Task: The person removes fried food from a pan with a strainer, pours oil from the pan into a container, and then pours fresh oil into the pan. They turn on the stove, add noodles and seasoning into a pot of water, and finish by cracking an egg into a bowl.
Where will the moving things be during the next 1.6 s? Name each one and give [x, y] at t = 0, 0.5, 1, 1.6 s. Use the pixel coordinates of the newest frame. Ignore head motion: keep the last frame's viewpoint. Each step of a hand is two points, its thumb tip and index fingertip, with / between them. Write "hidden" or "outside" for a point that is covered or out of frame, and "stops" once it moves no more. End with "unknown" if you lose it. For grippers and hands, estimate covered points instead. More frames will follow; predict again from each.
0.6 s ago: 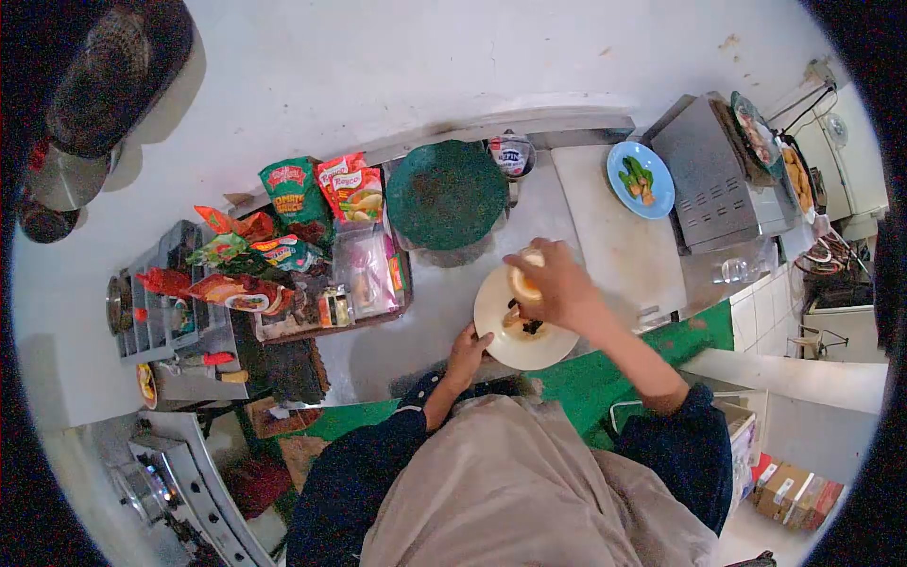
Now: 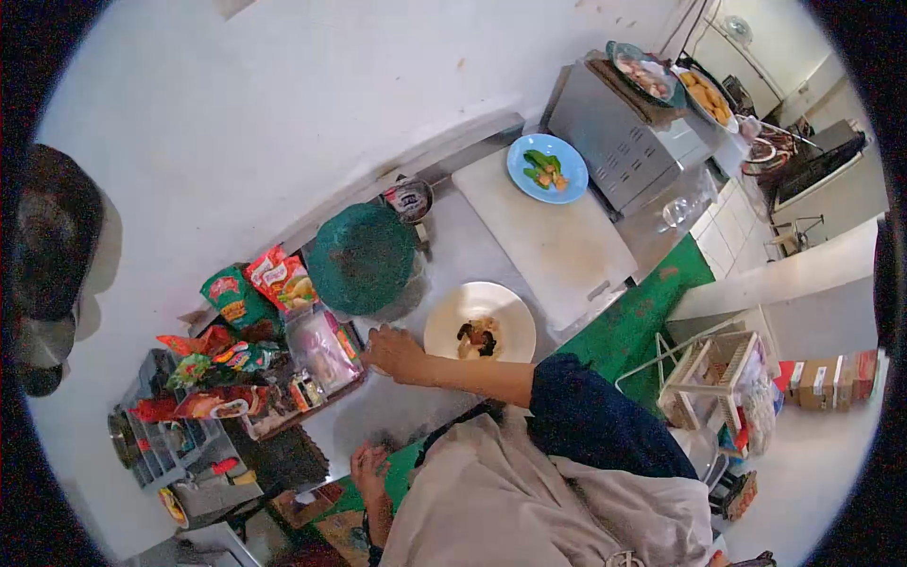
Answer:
blue plate with vegetables: [547, 169] [547, 169] [562, 166] [579, 181]
left hand: [369, 452]/[367, 445] [359, 444]/[360, 437] [449, 427]/[443, 418] [567, 284]/[559, 282]
right hand: [387, 365]/[365, 355] [492, 282]/[488, 275] [566, 193]/[564, 188] [639, 266]/[627, 262]

